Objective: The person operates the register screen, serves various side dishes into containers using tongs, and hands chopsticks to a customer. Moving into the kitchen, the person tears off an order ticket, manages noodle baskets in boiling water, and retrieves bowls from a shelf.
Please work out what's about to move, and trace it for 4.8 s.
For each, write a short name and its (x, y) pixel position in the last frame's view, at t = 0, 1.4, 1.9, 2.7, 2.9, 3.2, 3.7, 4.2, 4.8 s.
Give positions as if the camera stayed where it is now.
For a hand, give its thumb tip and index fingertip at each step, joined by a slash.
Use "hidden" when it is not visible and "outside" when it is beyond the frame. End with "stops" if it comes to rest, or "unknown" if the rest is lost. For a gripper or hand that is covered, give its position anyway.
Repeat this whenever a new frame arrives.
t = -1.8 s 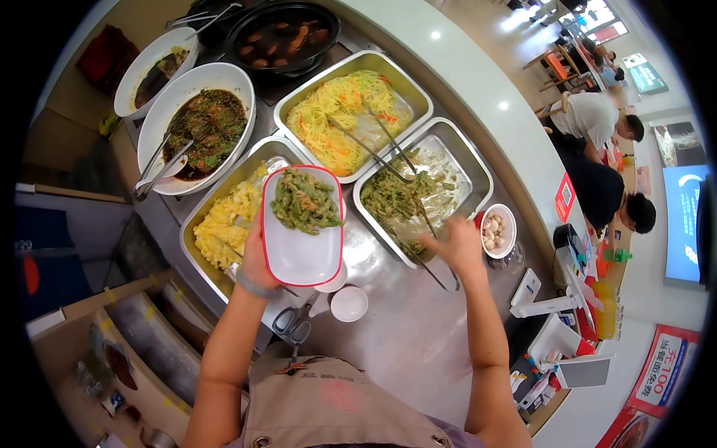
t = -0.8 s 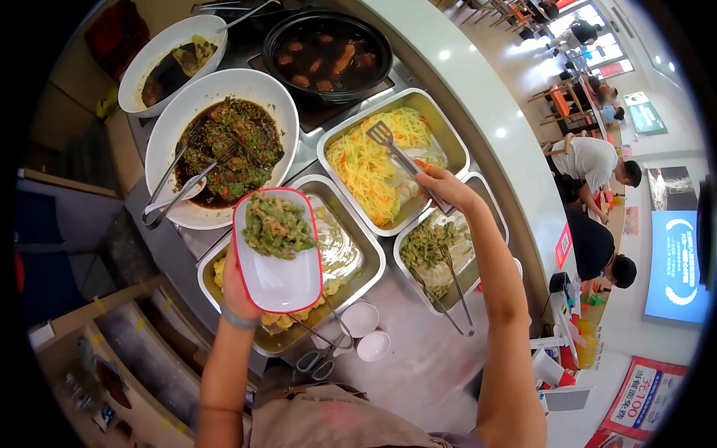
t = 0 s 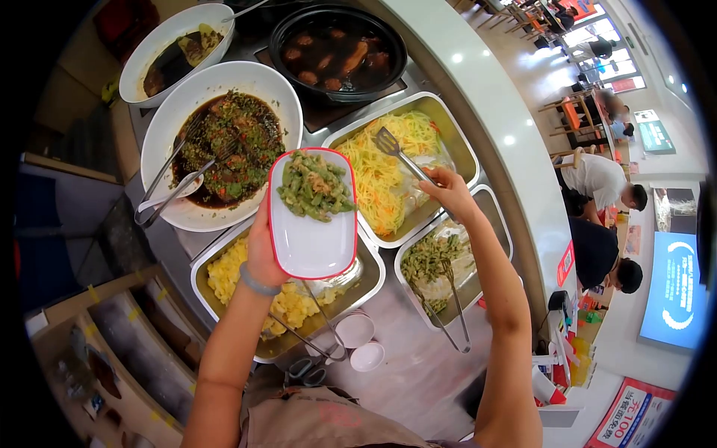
red-rimmed white dish with food: (313, 213) (401, 181) (393, 180) (389, 177) (376, 190) (361, 196) (354, 184) (367, 172) (385, 169)
slotted metal tongs: (412, 166) (467, 201) (463, 192) (480, 168) (476, 155) (452, 155) (440, 175) (476, 179) (461, 185)
left hand: (271, 187)/(304, 171) (368, 156)/(401, 150) (360, 156)/(392, 148) (356, 152)/(388, 145) (343, 165)/(375, 157) (324, 175)/(354, 164) (317, 165)/(346, 153) (335, 150)/(364, 140) (349, 145)/(381, 137)
right hand: (420, 180)/(423, 177) (486, 219)/(482, 211) (492, 218)/(498, 203) (494, 208)/(504, 186) (488, 185)/(497, 168) (473, 174)/(478, 146) (449, 184)/(447, 184) (489, 198)/(481, 203) (477, 224)/(483, 199)

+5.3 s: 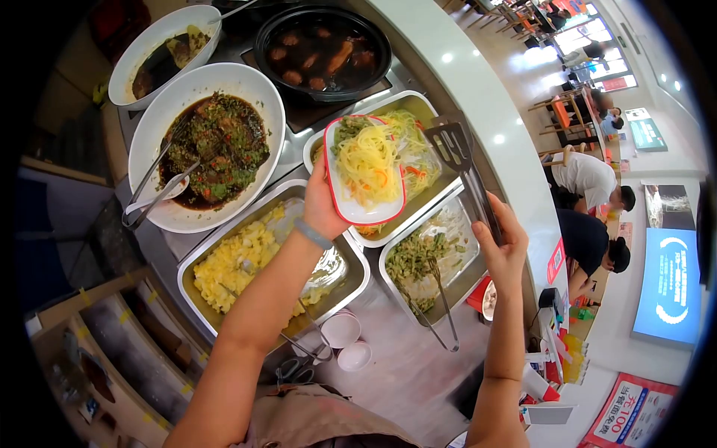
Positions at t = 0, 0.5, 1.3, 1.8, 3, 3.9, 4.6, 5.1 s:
red-rimmed white dish with food: (365, 170) (325, 186) (339, 190) (343, 191) (139, 293) hidden (245, 255) (253, 252)
slotted metal tongs: (468, 177) (429, 178) (414, 192) (424, 177) (386, 213) stops
slotted metal tongs with egg residue: (300, 334) (300, 334) (300, 334) (300, 334) (281, 311) (268, 306) (284, 324) (297, 317)
left hand: (327, 145)/(362, 135) (286, 163)/(320, 147) (299, 169)/(334, 154) (305, 169)/(338, 155) (110, 299)/(115, 271) unknown
right hand: (473, 221)/(486, 191) (437, 216)/(451, 196) (425, 236)/(448, 211) (436, 227)/(462, 200) (316, 328)/(329, 299) (302, 317)/(299, 298) (317, 334)/(327, 300) (326, 328)/(339, 296)

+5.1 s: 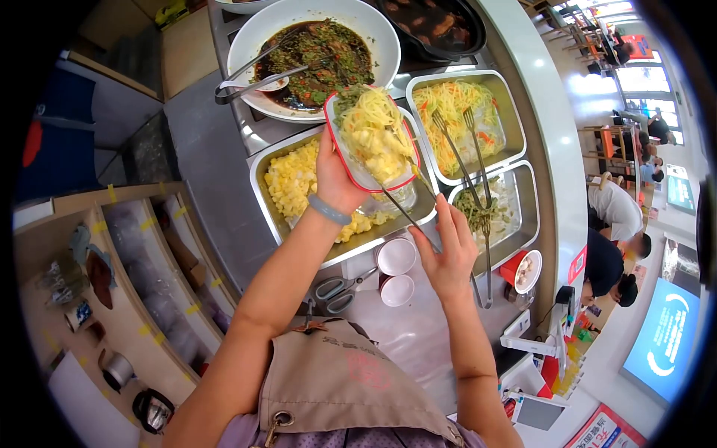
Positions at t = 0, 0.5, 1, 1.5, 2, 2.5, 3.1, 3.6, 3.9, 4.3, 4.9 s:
red-rimmed white dish with food: (371, 139) (377, 139) (358, 134) (326, 137) (296, 142) (352, 145) (355, 145) (358, 144) (350, 145) (345, 138) (469, 160)
slotted metal tongs with egg residue: (410, 197) (405, 191) (458, 179) (364, 226) (416, 201) (399, 194) (422, 180) (416, 181) (440, 174) (408, 205) (379, 219)
left hand: (334, 116)/(372, 99) (341, 114)/(380, 100) (313, 112)/(353, 94) unknown
right hand: (415, 228)/(444, 193) (422, 228)/(443, 200) (466, 222)/(473, 196) (391, 227)/(390, 223) (435, 222)/(427, 210) (406, 229)/(431, 186) (427, 214)/(442, 187) (422, 216)/(438, 189) (434, 218)/(453, 194) (412, 223)/(433, 202) (406, 234)/(428, 206)

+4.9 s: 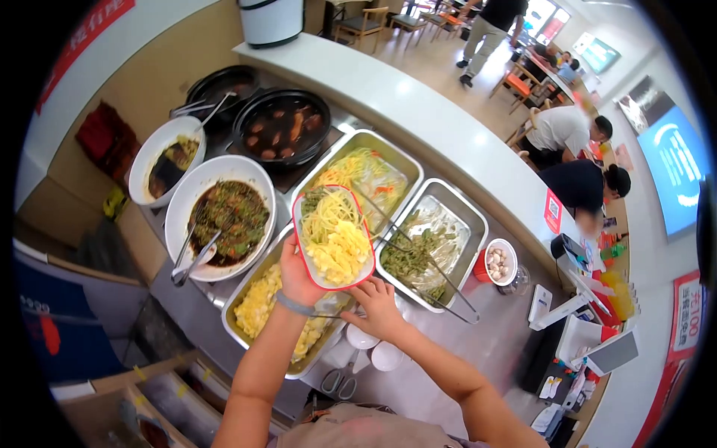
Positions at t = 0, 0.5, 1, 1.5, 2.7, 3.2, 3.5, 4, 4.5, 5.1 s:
red-rimmed white dish with food: (333, 237) (440, 196) (480, 178) (494, 178) (491, 175) (491, 175) (491, 175) hidden hidden hidden
left hand: (297, 228)/(325, 210) (414, 175)/(440, 173) (458, 158)/(476, 165) (418, 173)/(439, 180) (39, 320)/(56, 338) (104, 258)/(106, 264) (103, 242)/(104, 245) (153, 81)/(151, 84) (200, 73)/(197, 77) (292, 27)/(293, 28)
right hand: (347, 311)/(349, 281) (468, 229)/(459, 222) (490, 205)/(486, 202) (492, 199)/(491, 197) (343, 268)/(335, 282) (108, 167)/(107, 165) (136, 158)/(137, 159) (176, 120)/(176, 128) (273, 36)/(271, 37) (309, 19)/(310, 17)

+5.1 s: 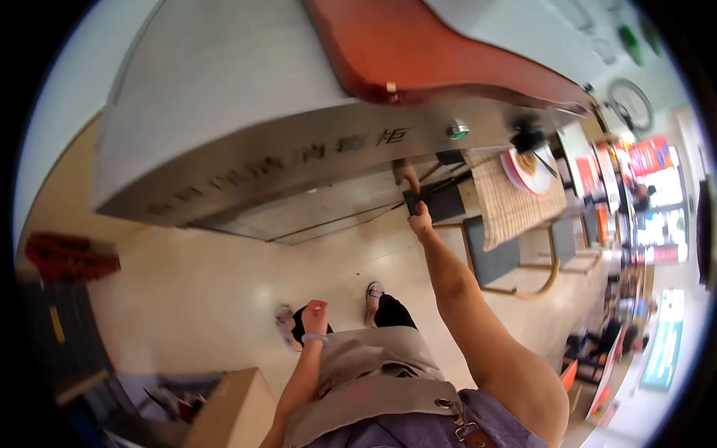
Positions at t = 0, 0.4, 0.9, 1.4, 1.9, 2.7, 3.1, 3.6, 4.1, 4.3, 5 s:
black-framed glass cabinet door: (347, 222) (350, 218) (318, 284) (266, 293) (260, 290) (264, 290) (261, 295) (261, 296) (265, 293) (270, 296) (309, 302)
stack of red and white rectangular dishes: hidden hidden hidden hidden (333, 180) (341, 177) (332, 178) (333, 183) (340, 203) (348, 224) (422, 328)
left hand: (322, 298)/(322, 302) (362, 318)/(359, 313) (341, 367)/(327, 354) (286, 386)/(275, 376) (283, 378)/(268, 370) (293, 366)/(272, 365) (289, 385)/(271, 378) (284, 386)/(269, 378) (280, 386)/(266, 372) (281, 385)/(272, 366) (368, 375)/(371, 370)
right hand: (409, 215)/(417, 199) (406, 215)/(408, 205) (367, 229)/(370, 217) (321, 179)/(339, 161) (322, 173)/(334, 157) (347, 161)/(339, 160) (336, 162)/(331, 161) (340, 166)/(334, 165) (350, 199)/(343, 195) (363, 226)/(355, 222) (446, 330)/(424, 314)

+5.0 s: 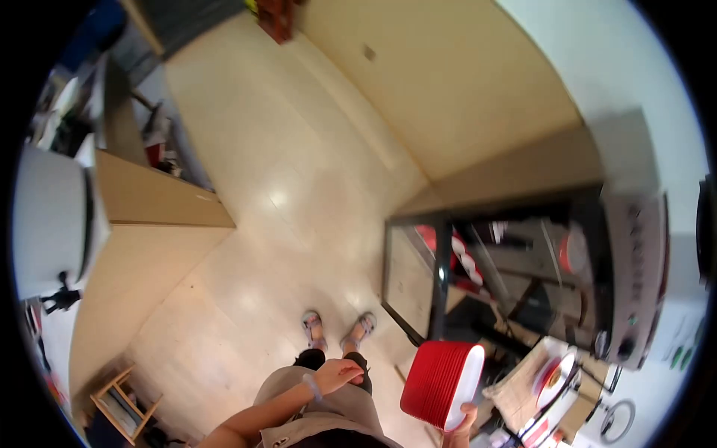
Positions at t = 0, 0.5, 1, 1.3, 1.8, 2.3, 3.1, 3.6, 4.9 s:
stack of red and white rectangular dishes: (443, 384) (332, 61) outside hidden hidden hidden hidden hidden hidden
left hand: (361, 366)/(360, 365) (267, 76)/(277, 88) outside unknown
right hand: (462, 402)/(452, 378) (371, 83)/(349, 88) outside outside unknown

